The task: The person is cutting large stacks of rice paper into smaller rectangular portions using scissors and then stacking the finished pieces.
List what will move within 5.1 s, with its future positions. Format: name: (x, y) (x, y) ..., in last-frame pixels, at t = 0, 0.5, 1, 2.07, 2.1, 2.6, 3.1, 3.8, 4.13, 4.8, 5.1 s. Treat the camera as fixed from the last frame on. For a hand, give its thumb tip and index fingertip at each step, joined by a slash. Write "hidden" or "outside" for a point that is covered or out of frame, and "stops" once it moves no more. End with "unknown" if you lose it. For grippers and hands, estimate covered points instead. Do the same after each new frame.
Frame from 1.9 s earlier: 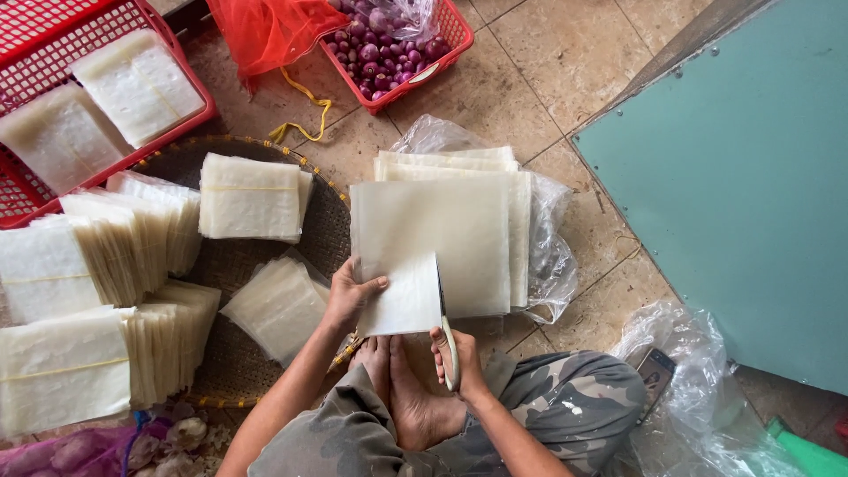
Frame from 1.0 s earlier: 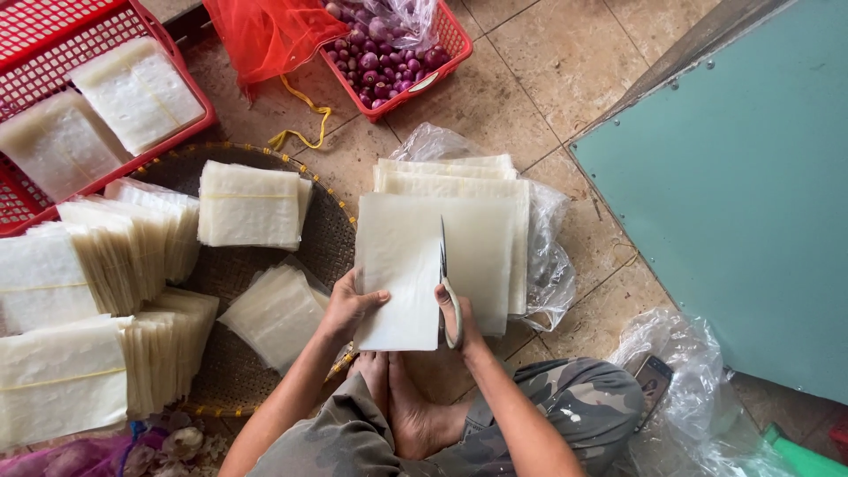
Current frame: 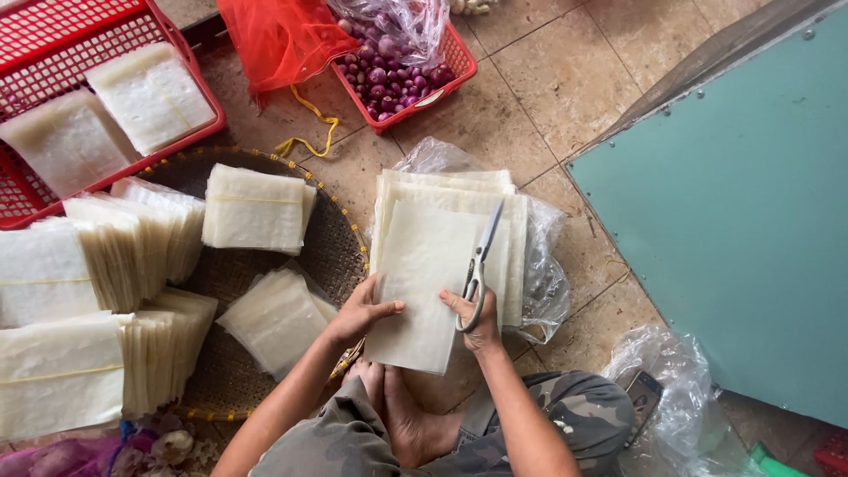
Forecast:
scissors: (478, 261) (484, 282) (461, 348) (449, 339) (448, 337) (446, 333) (439, 313) (512, 317) (482, 282) (520, 322) (529, 304)
rice paper sheets: (421, 286) (424, 271) (418, 258) (429, 267) (428, 266) (416, 290) (395, 299) (462, 281) (459, 279) (339, 294) (274, 324)
small rice paper piece: hidden hidden hidden hidden hidden hidden (471, 281) (462, 284) (457, 283) (346, 296) (280, 326)
left hand: (407, 309)/(402, 282) (391, 294)/(383, 291) (374, 283)/(376, 274) (384, 289)/(383, 282) (384, 289)/(382, 283) (389, 299)/(380, 296) (384, 307)/(376, 301) (454, 291)/(437, 274) (446, 281)/(425, 245) (319, 306)/(310, 281) (256, 330)/(239, 312)
right hand: (444, 299)/(455, 287) (440, 297)/(451, 299) (467, 358)/(448, 363) (451, 358)/(443, 368) (452, 358)/(443, 368) (437, 340)/(440, 364) (435, 312)/(433, 348) (483, 318)/(497, 323) (468, 301)/(481, 310) (502, 317)/(512, 315) (505, 312)/(523, 317)

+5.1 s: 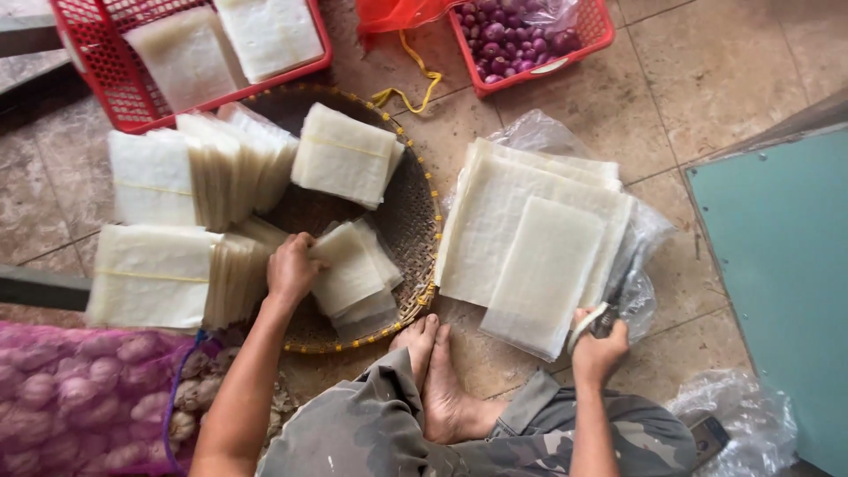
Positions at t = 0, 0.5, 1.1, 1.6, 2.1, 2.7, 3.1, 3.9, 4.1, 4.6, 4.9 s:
scissors: (606, 309) (595, 320) (587, 346) (606, 321) (648, 313) (513, 334) (517, 327) (514, 310) (512, 310) (516, 295) (525, 279)
rice paper sheets: (344, 268) (356, 287) stops
rectangular rice paper sheets: (545, 277) (545, 277) (531, 276) (526, 284) (532, 271) (511, 239) (515, 245) (512, 257) (497, 260) (474, 267) (473, 271)
left hand: (326, 269)/(313, 248) (476, 329)/(474, 294) (479, 274)/(465, 205) (498, 272)/(493, 255) (489, 256)/(489, 256) (466, 249)/(461, 242) (469, 255)/(464, 249) (472, 266)/(459, 256) (474, 264)/(458, 256) (474, 273)/(456, 264) (473, 280)/(456, 267)
right hand: (575, 310)/(594, 320) (563, 327)/(584, 342) (587, 363)/(595, 337) (603, 305)/(609, 305) (623, 302)/(647, 301) (503, 353)/(496, 339) (510, 343)/(495, 336) (498, 312)/(498, 337) (497, 313)/(496, 337) (509, 296)/(497, 327) (526, 272)/(506, 314)

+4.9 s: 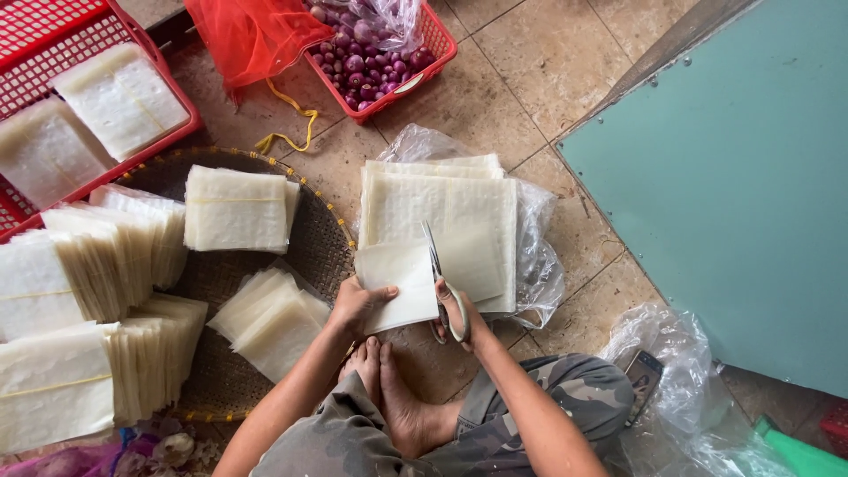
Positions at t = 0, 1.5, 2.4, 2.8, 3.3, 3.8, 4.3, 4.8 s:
scissors: (439, 277) (489, 268) (481, 249) stops
rectangular rice paper sheets: (396, 285) (451, 271) (268, 357) (275, 347) hidden hidden hidden hidden
small rice paper piece: (469, 268) (462, 270) (266, 353) hidden hidden hidden hidden hidden
left hand: (397, 293)/(379, 286) (449, 275)/(435, 258) (266, 365)/(242, 366) (267, 356)/(237, 360) (267, 345)/(238, 354) (268, 345)/(249, 342) stops
right hand: (438, 270)/(432, 315) (479, 281)/(493, 281) (474, 271)/(490, 252) (315, 329)/(323, 277) (285, 332)/(308, 278) (283, 332)/(305, 285) (279, 341)/(297, 301) (280, 341)/(301, 301)

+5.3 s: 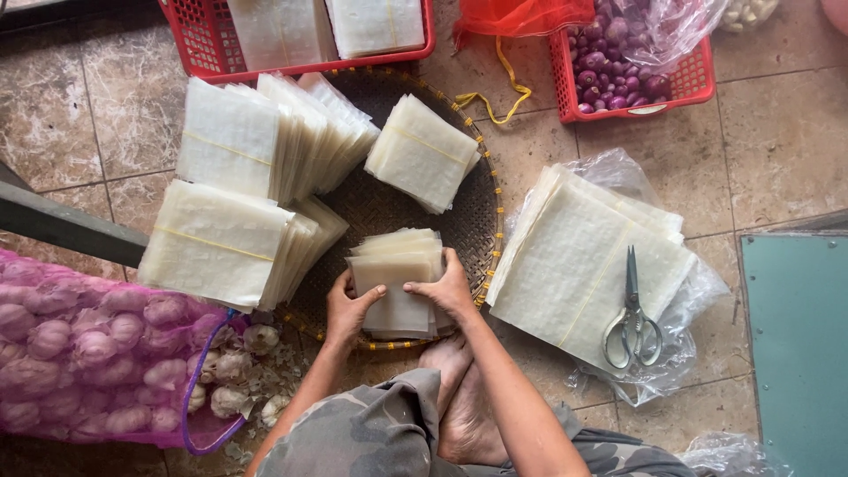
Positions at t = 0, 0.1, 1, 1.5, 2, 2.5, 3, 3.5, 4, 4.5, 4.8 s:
stack of cut rice paper: (396, 281) (401, 282) (413, 289) (415, 302) (412, 305) (404, 297) (417, 310) (419, 306) (385, 290) (449, 312) (477, 342)
yellow rubber band: hidden hidden hidden hidden hidden hidden hidden hidden hidden (666, 348) (642, 347)
left hand: (390, 290)/(359, 271) (390, 293)/(356, 267) (411, 316)/(367, 257) (416, 322)/(385, 286) (412, 320)/(386, 291) (403, 311)/(380, 294) (388, 308)/(389, 283) (395, 287)/(399, 275) (453, 355)/(446, 343) (433, 280)/(427, 282) (454, 302)/(451, 302)
right hand: (402, 291)/(429, 255) (404, 294)/(429, 259) (428, 311)/(433, 251) (425, 319)/(439, 257) (416, 312)/(432, 277) (416, 301)/(426, 268) (448, 329)/(466, 313) (698, 350)/(700, 349) (726, 385)/(735, 391) (675, 349)/(674, 349) (522, 330)/(523, 328)

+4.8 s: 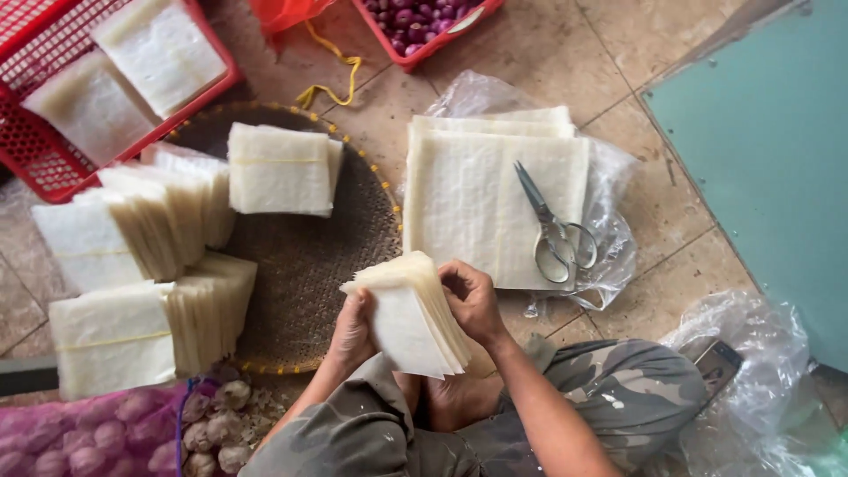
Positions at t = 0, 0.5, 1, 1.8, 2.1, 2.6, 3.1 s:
stack of cut rice paper: (408, 315) (403, 323) (410, 325) (326, 264) (168, 156) (38, 115) (115, 91)
yellow rubber band: (569, 248) (517, 268) (456, 290) (336, 260) (180, 149) (51, 109) (126, 89)
left hand: (365, 289)/(370, 290) (359, 289)/(372, 295) (382, 291)/(377, 294) (288, 255)/(288, 248) (100, 150)/(118, 151) outside (88, 71)/(37, 60)
right hand: (433, 288)/(432, 286) (418, 291)/(406, 283) (480, 258)/(448, 226) (386, 321)/(385, 283) (402, 285)/(396, 261) (496, 282)/(485, 289) (492, 329)/(499, 310)

